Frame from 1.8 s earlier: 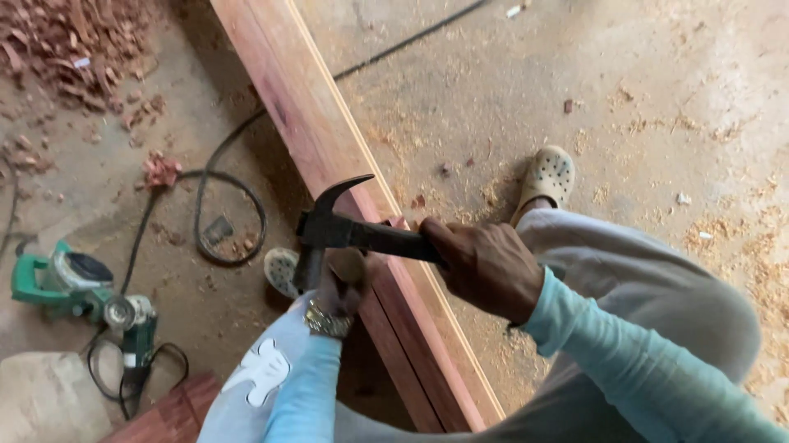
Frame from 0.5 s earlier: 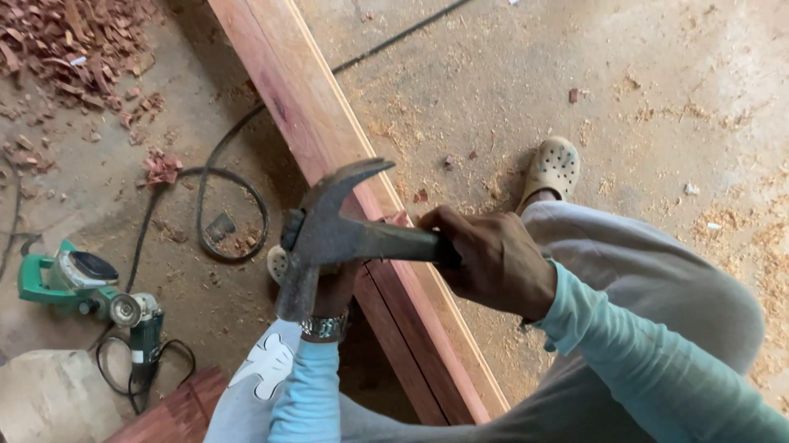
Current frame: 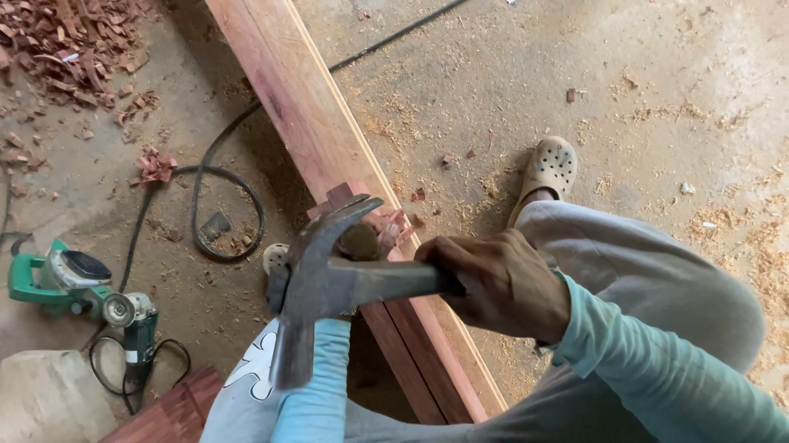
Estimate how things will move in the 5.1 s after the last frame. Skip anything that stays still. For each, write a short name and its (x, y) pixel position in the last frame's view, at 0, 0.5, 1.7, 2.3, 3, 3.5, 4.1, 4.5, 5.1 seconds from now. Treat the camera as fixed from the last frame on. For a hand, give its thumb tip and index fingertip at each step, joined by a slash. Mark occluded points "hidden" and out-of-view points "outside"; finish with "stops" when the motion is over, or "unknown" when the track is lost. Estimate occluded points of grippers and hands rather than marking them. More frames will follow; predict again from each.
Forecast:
claw hammer with dark handle: (376, 281) (388, 245) (375, 254) (421, 221) (405, 242) (451, 263) (446, 306) (392, 264) (405, 272)
chisel with round wooden handle: (359, 241) hidden (357, 230) hidden hidden hidden (375, 246) (370, 245) hidden
left hand: (386, 253)/(372, 212) (436, 284)/(417, 213) (407, 247)/(392, 223) (370, 251)/(362, 222) (400, 275)/(389, 237) (432, 235)/(431, 204) (386, 238)/(392, 220) (384, 233)/(383, 233) (389, 241)/(385, 237)
right hand: (437, 288)/(429, 264) (443, 264)/(446, 256) (433, 265)/(436, 253) (460, 252)/(456, 227) (453, 260)/(454, 239) (472, 269)/(470, 250) (465, 290)/(473, 264) (457, 274)/(456, 259) (452, 273)/(452, 254)

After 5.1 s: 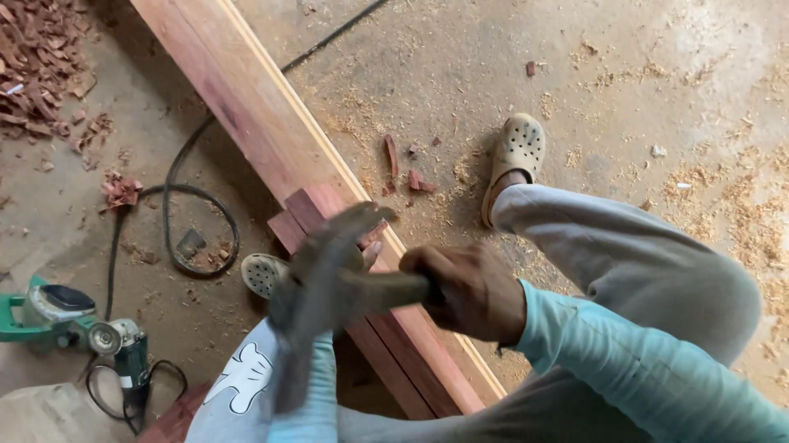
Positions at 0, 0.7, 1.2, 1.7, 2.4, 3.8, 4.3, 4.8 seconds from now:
claw hammer with dark handle: (370, 293) (384, 262) (377, 233) (380, 224) (367, 276) (373, 273) (369, 277) (364, 278)
chisel with round wooden handle: hidden hidden (330, 256) (295, 265) (335, 257) stops
left hand: (366, 250)/(362, 247) (378, 249)/(376, 230) (357, 245)/(345, 220) (331, 236)/(309, 236) (350, 256)/(338, 253) (338, 250)/(329, 249) (332, 251)/(326, 254) (334, 251)/(324, 257)
right hand: (419, 288)/(415, 269) (425, 271)/(422, 264) (427, 249)/(427, 238) (423, 256)/(423, 240) (416, 277)/(417, 267) (419, 276)/(415, 264) (413, 276)/(408, 265) (411, 276)/(401, 264)

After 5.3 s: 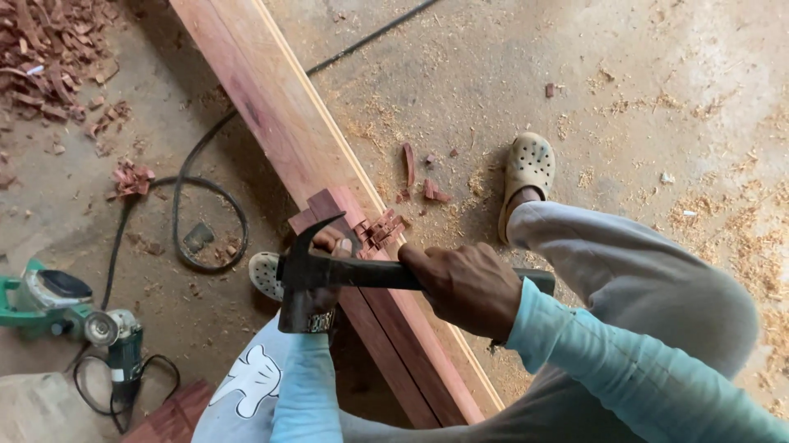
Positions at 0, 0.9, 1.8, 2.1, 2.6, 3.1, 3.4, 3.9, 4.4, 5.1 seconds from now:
claw hammer with dark handle: (376, 274) (369, 263) (345, 324) (368, 269) (373, 265) (372, 259) (350, 283) (351, 288) (359, 231) (361, 265)
chisel with round wooden handle: (335, 253) (337, 245) (327, 253) (340, 248) (345, 246) (326, 247) (315, 247) (318, 254) (406, 268) (348, 286)
left hand: (349, 242)/(339, 242) (348, 249)/(338, 245) (338, 233)/(328, 215) (349, 241)/(339, 241) (357, 241)/(346, 245) (369, 238)/(350, 209) (357, 233)/(343, 226) (353, 237)/(343, 241) (407, 253)/(401, 241) (330, 271)/(302, 242)
right hand: (421, 276)/(417, 267) (414, 274)/(411, 264) (386, 308)/(385, 286) (415, 273)/(414, 264) (416, 267)/(417, 258) (419, 263)/(413, 250) (395, 293)/(394, 271) (401, 284)/(397, 270) (416, 247)/(416, 232) (417, 271)/(417, 251)

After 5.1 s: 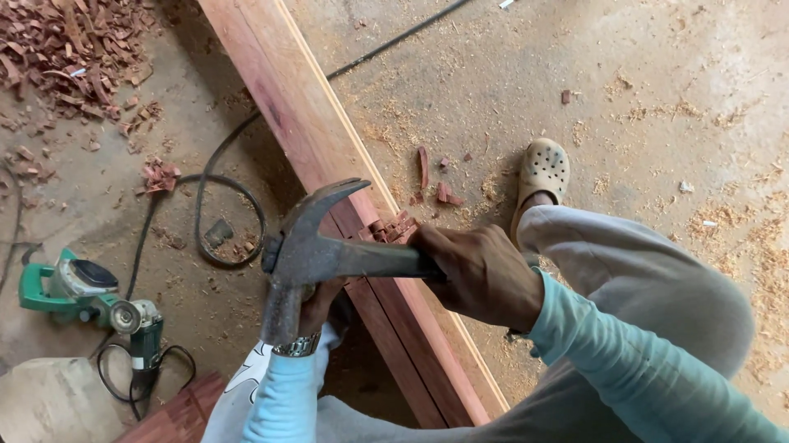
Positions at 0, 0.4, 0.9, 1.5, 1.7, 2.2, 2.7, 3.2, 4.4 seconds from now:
claw hammer with dark handle: (370, 260) (364, 263) (380, 278) (384, 287) (363, 308) (363, 301) (384, 262) (405, 214) (425, 180)
chisel with round wooden handle: (356, 284) (319, 292) (344, 263) (345, 268) (332, 274) (330, 271) (343, 287) (349, 274) (257, 296)
left hand: (339, 268)/(315, 238) (356, 280)/(345, 253) (370, 262)/(341, 246) (373, 255)/(361, 266) (371, 255)/(359, 262) (368, 250)/(355, 260) (363, 259)/(365, 262) (379, 251)/(366, 252) (294, 272)/(274, 266)
right hand: (423, 268)/(424, 248) (420, 275)/(424, 258) (429, 283)/(430, 272) (438, 290)/(431, 275) (423, 302)/(421, 290) (420, 299)/(422, 286) (439, 278)/(443, 265) (441, 256)/(448, 228) (428, 240)/(453, 218)

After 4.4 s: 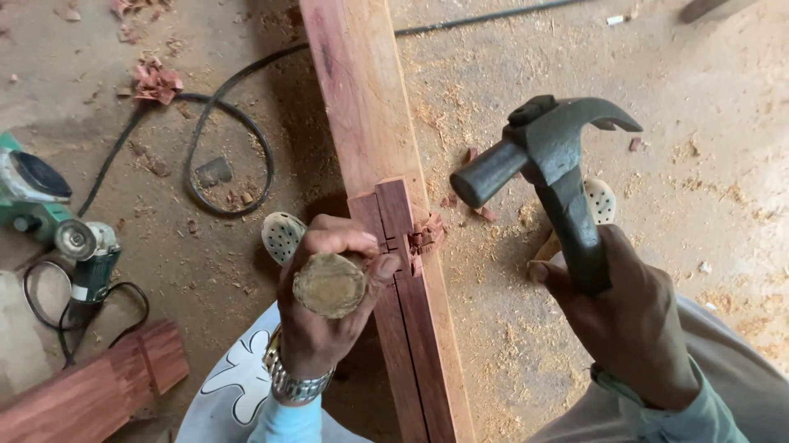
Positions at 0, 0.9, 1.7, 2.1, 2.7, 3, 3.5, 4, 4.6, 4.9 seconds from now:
claw hammer with dark handle: (565, 203) (548, 251) (442, 199) (493, 210) (532, 249) (690, 317) (706, 369) (665, 404) (644, 374) (642, 376)
chisel with round wooden handle: (333, 283) (295, 370) outside outside outside (389, 430) (415, 302) (491, 284) (513, 283) (510, 281)
narrow reddish wood piece with notch: (419, 320) (419, 320) (439, 351) (459, 420) (476, 396) (450, 418) stops
left hand: (390, 267)/(366, 251) (332, 365)/(310, 348) outside outside outside outside/(431, 420) (446, 331)/(437, 285) (542, 333)/(504, 258) (559, 333)/(530, 260) (555, 326)/(528, 270)
right hand: (543, 273)/(585, 258) (515, 304)/(534, 279) (423, 225)/(417, 203) (458, 251)/(469, 221) (500, 268)/(508, 240) (618, 340)/(631, 307) (640, 374)/(637, 350) (611, 394)/(616, 376) (596, 369)/(601, 353) (596, 371)/(601, 355)

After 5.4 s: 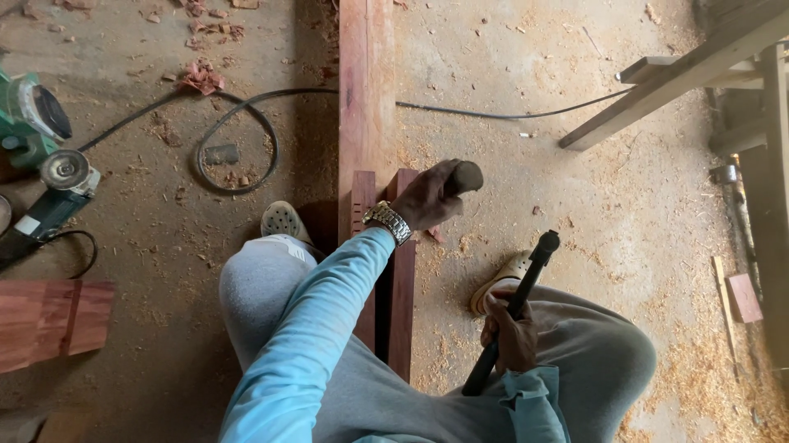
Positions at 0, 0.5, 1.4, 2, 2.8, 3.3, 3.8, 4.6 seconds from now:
claw hammer with dark handle: (518, 299) (516, 300) (516, 297) (517, 284) (559, 226) (530, 216) (480, 229) (491, 237)
chisel with round wooden handle: (462, 178) (466, 186) (465, 191) (456, 190) (444, 189) (445, 194) (438, 195) (434, 204)
left hand: (468, 201)/(463, 171) (485, 208)/(470, 181) (484, 217)/(474, 194) (479, 215)/(463, 192) (462, 207)/(453, 192) (461, 209)/(455, 188) (453, 208)/(451, 192) (453, 216)/(447, 201)
right hand: (491, 298)/(494, 294) (490, 298)/(493, 294) (489, 297)/(492, 295) (487, 296)/(494, 286) (513, 258)/(534, 233) (509, 268)/(524, 246) (485, 264)/(493, 250) (491, 285)/(499, 265)

